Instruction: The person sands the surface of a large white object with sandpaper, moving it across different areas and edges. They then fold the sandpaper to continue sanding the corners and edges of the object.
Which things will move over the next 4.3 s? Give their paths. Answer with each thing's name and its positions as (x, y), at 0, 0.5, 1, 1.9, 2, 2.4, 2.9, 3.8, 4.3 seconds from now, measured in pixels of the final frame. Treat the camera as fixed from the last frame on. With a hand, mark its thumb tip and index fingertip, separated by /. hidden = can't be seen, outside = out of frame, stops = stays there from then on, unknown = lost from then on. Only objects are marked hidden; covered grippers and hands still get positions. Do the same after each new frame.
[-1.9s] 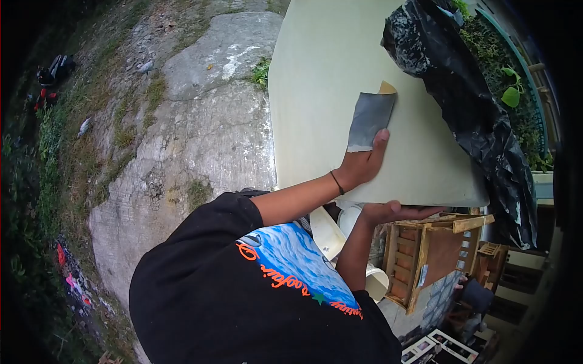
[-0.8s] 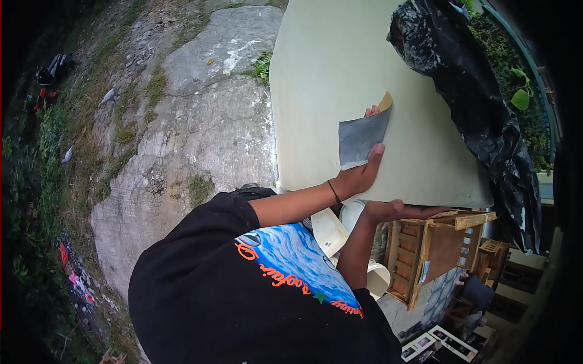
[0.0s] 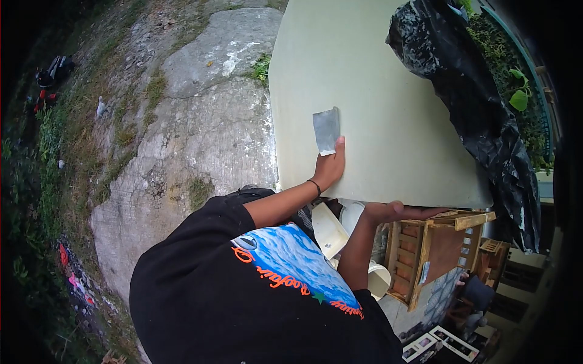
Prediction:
gray and tan sandpaper sheet: (327, 130) (323, 134) (333, 139) (362, 149) (345, 144) (370, 153) (345, 117) (368, 134) (379, 144)
left hand: (342, 137)/(340, 138) (343, 147)/(341, 143) (350, 150)/(351, 147) (379, 160)/(376, 133) (360, 152)/(353, 133) (376, 160)/(374, 128) (358, 136)/(356, 127) (370, 151)/(370, 128) (375, 174)/(386, 146)

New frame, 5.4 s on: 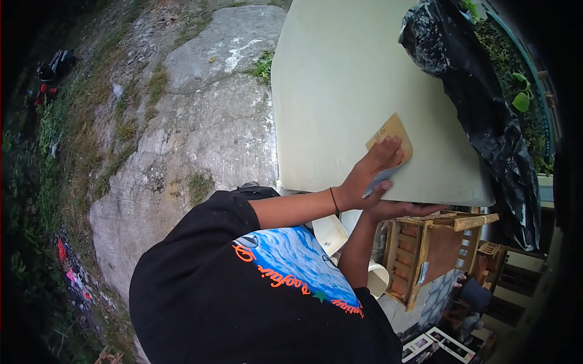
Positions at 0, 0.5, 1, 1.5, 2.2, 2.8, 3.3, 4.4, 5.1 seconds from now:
gray and tan sandpaper sheet: (390, 151) (391, 157) (374, 155) (394, 158) (340, 132) (335, 123) (326, 121) (358, 77) (407, 128)
left hand: (393, 188)/(401, 149) (395, 188)/(399, 146) (387, 171)/(389, 135) (398, 172)/(405, 139) (357, 139)/(357, 135) (354, 129)/(352, 129) (342, 124)/(342, 131) (378, 88)/(374, 92) (414, 146)/(411, 114)
right hand: (407, 195)/(446, 200) (407, 193)/(443, 203) (412, 205)/(444, 203) (406, 184)/(445, 203) (413, 204)/(446, 202) stops

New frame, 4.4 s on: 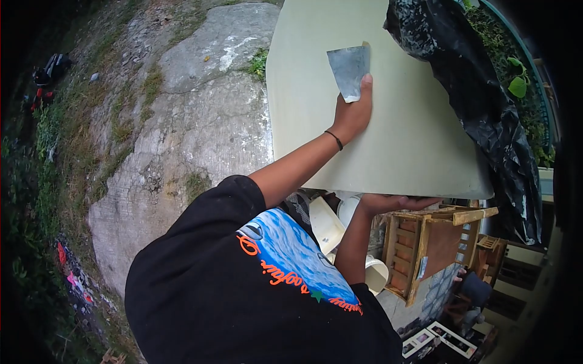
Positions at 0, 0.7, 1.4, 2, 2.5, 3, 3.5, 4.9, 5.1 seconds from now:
gray and tan sandpaper sheet: (350, 70) (401, 120) (397, 77) (401, 101) (371, 84) (395, 104) (405, 119) (405, 165) (370, 122)
left hand: (370, 80)/(366, 85) (408, 139)/(405, 106) (418, 93)/(412, 69) (422, 107)/(424, 74) (385, 97)/(380, 79) (407, 120)/(403, 88) (411, 137)/(417, 107) (402, 187)/(413, 153) (395, 128)/(396, 110)

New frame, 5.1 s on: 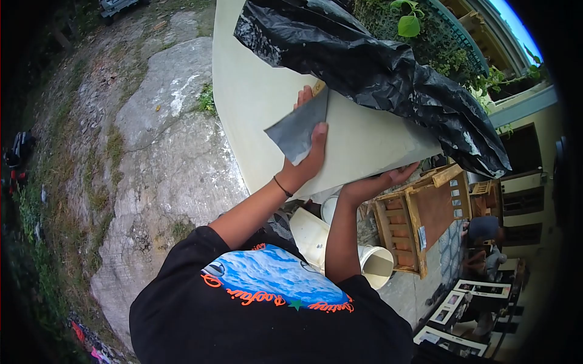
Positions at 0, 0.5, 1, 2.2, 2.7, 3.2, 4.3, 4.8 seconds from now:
gray and tan sandpaper sheet: (300, 126) (275, 102) (270, 95) (290, 118) (302, 150) (298, 145) (258, 103) (261, 109)
left hand: (323, 122)/(322, 105) (300, 107)/(302, 104) (298, 95)/(301, 99) (311, 118)/(299, 97) (315, 151)/(311, 125) (314, 144)/(307, 114) (273, 108)/(274, 113) (279, 113)/(277, 117)
right hand: (402, 171)/(416, 158) (395, 168)/(415, 159) (392, 162)/(413, 160) (396, 171)/(416, 159) (390, 169)/(416, 161) (393, 166)/(415, 158) (385, 158)/(414, 162) (382, 155)/(416, 162)

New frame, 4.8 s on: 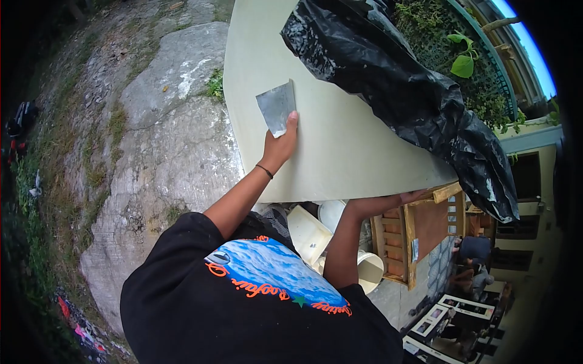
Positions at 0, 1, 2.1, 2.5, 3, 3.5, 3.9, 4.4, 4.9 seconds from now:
gray and tan sandpaper sheet: (277, 106) (282, 118) (275, 104) (267, 108) (276, 112) (311, 151) (322, 182) (307, 170) (291, 148)
left hand: (296, 114)/(292, 117) (297, 125)/(294, 122) (294, 114)/(291, 115) (285, 114)/(282, 118) (297, 117)/(293, 121) (323, 148)/(318, 125) (332, 191)/(330, 165) (320, 176)/(315, 150) (307, 151)/(309, 143)
right hand: (398, 175)/(427, 184) (387, 170)/(423, 189) (390, 170)/(424, 186) (398, 177)/(426, 184) (377, 163)/(417, 184) (383, 173)/(412, 172) (385, 166)/(420, 186) (391, 170)/(423, 186) (391, 171)/(419, 174)

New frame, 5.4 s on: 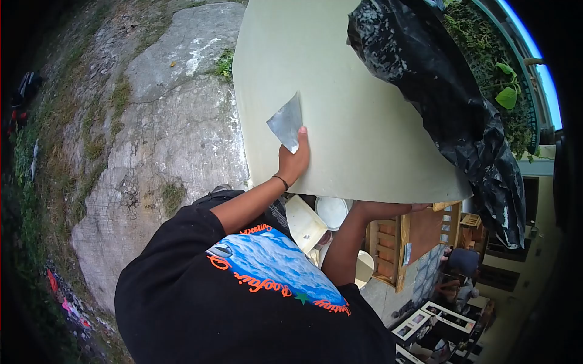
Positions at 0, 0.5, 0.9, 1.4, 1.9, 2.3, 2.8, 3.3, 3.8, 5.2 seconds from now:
gray and tan sandpaper sheet: (287, 123) (286, 140) (278, 148) (277, 133) (291, 120) (333, 95) (360, 113) (314, 100) (309, 93) (357, 107)
left hand: (305, 130)/(303, 132) (303, 147)/(302, 149) (297, 157)/(292, 159) (294, 140)/(293, 144) (310, 124)/(308, 120) (332, 114)/(317, 83) (370, 140)/(365, 103) (323, 107)/(322, 102) (321, 95)/(315, 91) (364, 127)/(356, 99)
right hand: (395, 167)/(428, 182) (403, 170)/(432, 197) (410, 181)/(431, 194) (400, 171)/(436, 198) (401, 174)/(432, 194) (404, 180)/(436, 196) (404, 183)/(432, 196) (411, 185)/(435, 193) (405, 178)/(434, 190) (407, 184)/(426, 195)

